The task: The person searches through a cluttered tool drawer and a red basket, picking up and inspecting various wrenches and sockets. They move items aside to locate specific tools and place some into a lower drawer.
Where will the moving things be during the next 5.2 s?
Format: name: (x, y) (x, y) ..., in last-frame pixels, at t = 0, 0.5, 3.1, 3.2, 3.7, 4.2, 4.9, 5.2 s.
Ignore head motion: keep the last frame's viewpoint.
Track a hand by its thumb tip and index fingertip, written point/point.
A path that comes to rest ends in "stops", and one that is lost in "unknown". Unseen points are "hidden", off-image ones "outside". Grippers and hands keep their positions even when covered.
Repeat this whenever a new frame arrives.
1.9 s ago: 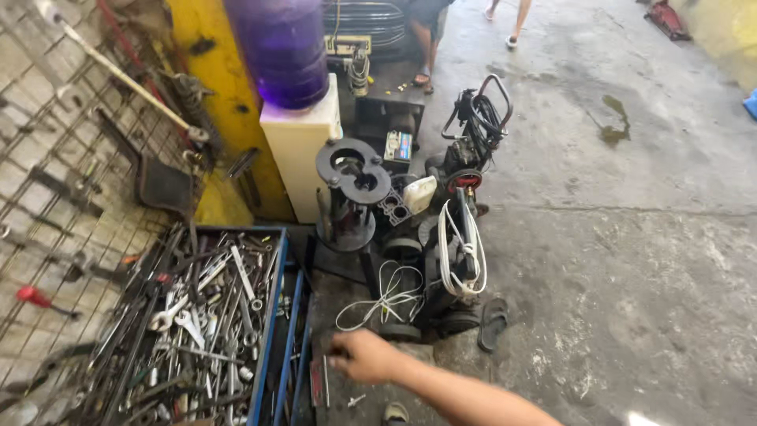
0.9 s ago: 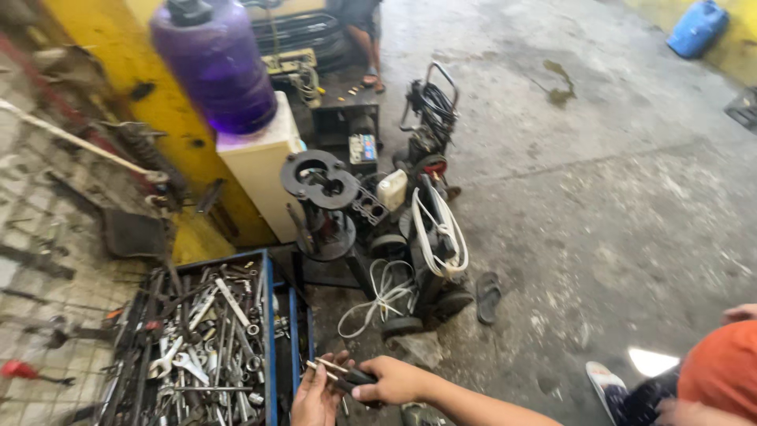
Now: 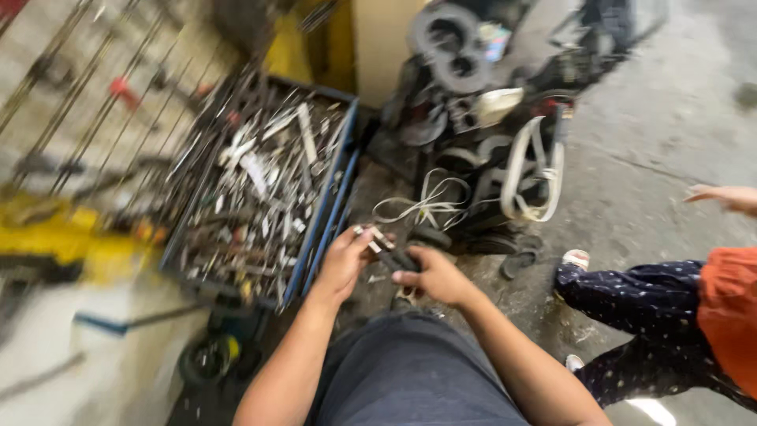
pair of black-handled screwdrivers: (395, 257) (394, 283) (327, 133) (322, 128) (326, 124) (329, 128) (324, 128) (329, 132)
left hand: (368, 231)/(377, 229) (383, 278)/(391, 275) unknown
right hand: (394, 277)/(398, 269) (393, 304)/(395, 294) (332, 142)/(329, 136) (333, 142)/(328, 136) (330, 135)/(328, 130) (333, 137)/(332, 132) (329, 142)/(327, 134) (332, 144)/(330, 135)

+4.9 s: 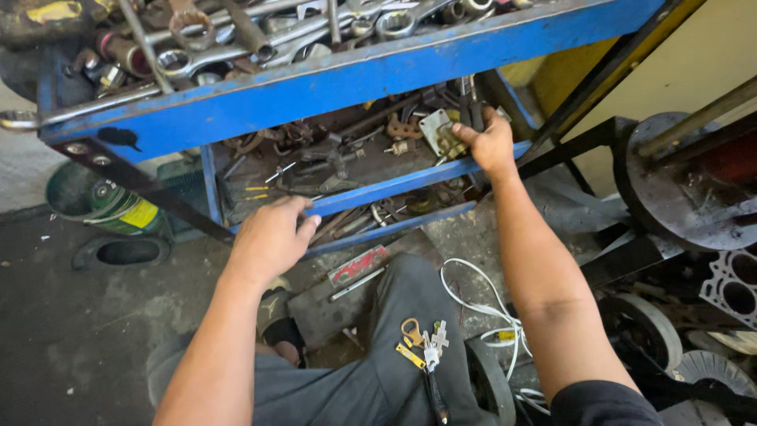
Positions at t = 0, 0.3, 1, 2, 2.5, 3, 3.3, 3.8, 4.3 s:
pair of black-handled screwdrivers: (471, 106) (470, 118) (301, 188) (305, 191) (297, 192) (282, 188) stops
silver metal housing with flat plate: (442, 135) (442, 135) (442, 135) (459, 157) (455, 159) (454, 162) (453, 160) (457, 157) (462, 156)
left hand: (315, 221)/(307, 207) (324, 208)/(314, 194) (322, 191)/(316, 203) (322, 195)/(309, 187) (314, 194)/(299, 183) (300, 190)/(281, 166) (304, 188)/(283, 166) (302, 189)/(281, 170) (304, 188)/(286, 176)
right hand: (456, 129)/(465, 118) (454, 135)/(466, 125) (355, 204)/(355, 189) (451, 166)/(472, 150) stops

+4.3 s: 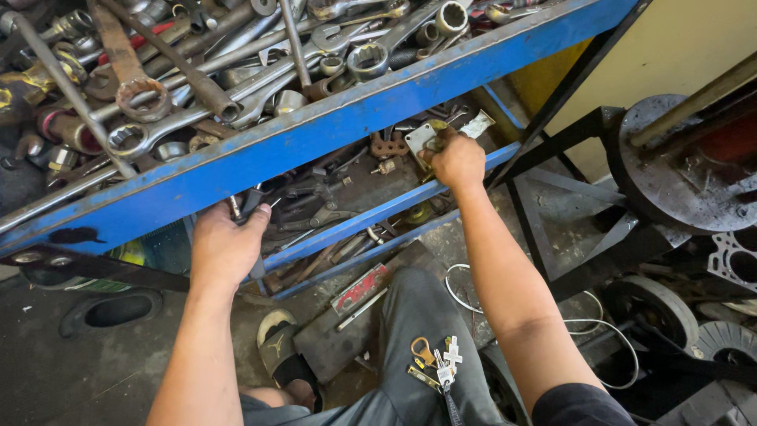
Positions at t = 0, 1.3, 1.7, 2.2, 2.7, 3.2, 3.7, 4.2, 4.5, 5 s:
pair of black-handled screwdrivers: (246, 206) (247, 203) (246, 209) (246, 206) (241, 211) (229, 215) (223, 212) (206, 225) (202, 239) (191, 230)
silver metal housing with flat plate: (425, 143) (436, 133) (453, 126) (437, 137) stops
left hand: (266, 207)/(248, 198) (265, 205)/(248, 197) (263, 207)/(247, 200) (260, 208)/(246, 198) (256, 211)/(238, 202) (245, 211)/(220, 193) (236, 206)/(214, 193) (212, 213)/(190, 202) (202, 213)/(177, 202) (196, 211)/(174, 201)
right hand: (420, 154)/(438, 131) (438, 143)/(460, 127) (442, 143)/(460, 119) (355, 132)/(360, 117) (340, 145)/(334, 128) (413, 115)/(417, 87) (333, 152)/(332, 138) (285, 137)/(283, 127) (248, 143)/(247, 132) (321, 117)/(326, 108)

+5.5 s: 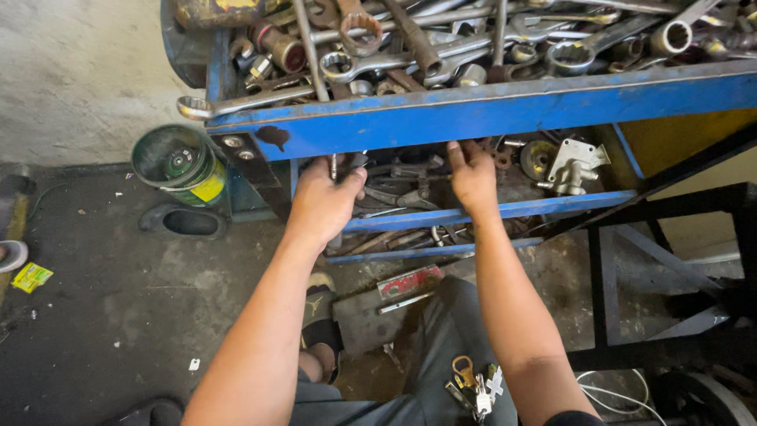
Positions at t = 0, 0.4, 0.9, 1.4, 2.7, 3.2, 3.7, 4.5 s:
pair of black-handled screwdrivers: (344, 173) (337, 170) (333, 173) (341, 180) (397, 230) (381, 265) outside outside
dark metal pliers: (408, 169) (406, 174) (459, 172) (462, 179) (437, 198) hidden hidden hidden
left hand: (363, 169)/(356, 158) (357, 165)/(348, 159) (350, 160)/(343, 159) (357, 166)/(352, 167) (410, 243)/(398, 217) (376, 285)/(355, 236) outside (314, 6)/outside
right hand: (454, 142)/(455, 136) (431, 171)/(436, 164) (530, 148)/(511, 149) (523, 151)/(513, 150) (395, 265)/(395, 234) (382, 295)/(388, 228) outside (395, 13)/outside

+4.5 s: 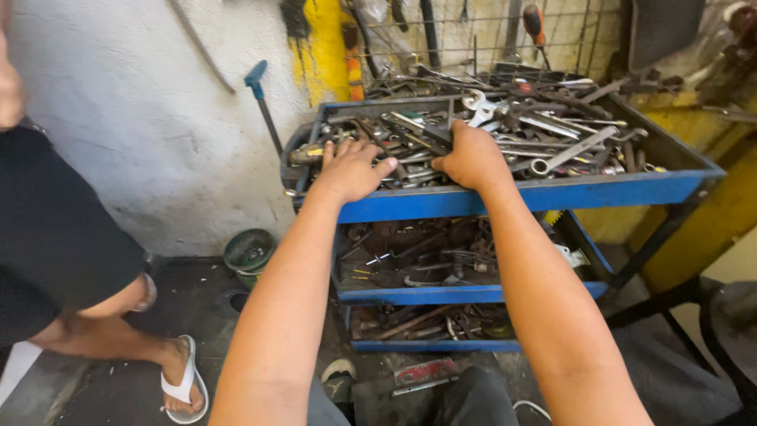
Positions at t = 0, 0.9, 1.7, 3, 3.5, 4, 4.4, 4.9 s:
pair of black-handled screwdrivers: (433, 136) (438, 139) (438, 146) hidden (561, 323) (523, 321) (404, 269) (328, 238)
right hand: (435, 165)/(453, 140) (436, 168)/(457, 141) (437, 173)/(456, 146) (520, 263)/(520, 261) (530, 383)/(568, 380) (420, 311)/(477, 344) (351, 262)/(347, 317) (304, 212)/(307, 246)

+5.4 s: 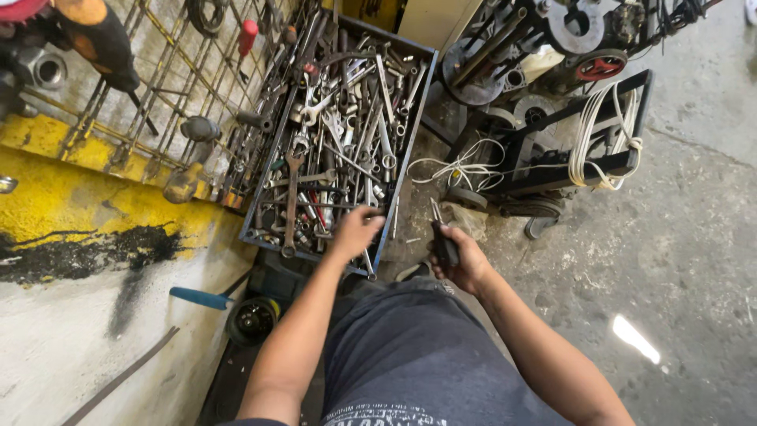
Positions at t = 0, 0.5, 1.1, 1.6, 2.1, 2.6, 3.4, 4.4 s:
pair of black-handled screwdrivers: (442, 240) (421, 241) (441, 245) (439, 243) (426, 241) (450, 231) (464, 229) (460, 228)
left hand: (380, 220)/(376, 212) (417, 243)/(419, 237) (386, 225)/(379, 204) (375, 252)/(371, 234) (369, 213)/(363, 200) (361, 204)/(346, 191) (354, 195)/(353, 192) (334, 204)/(331, 207)
right hand: (445, 227)/(431, 247) (411, 244)/(414, 259) (431, 246)/(433, 260) (430, 245)/(430, 258) (417, 247)/(421, 259) (442, 238)/(447, 250) (455, 234)/(458, 244) (451, 235)/(455, 246)

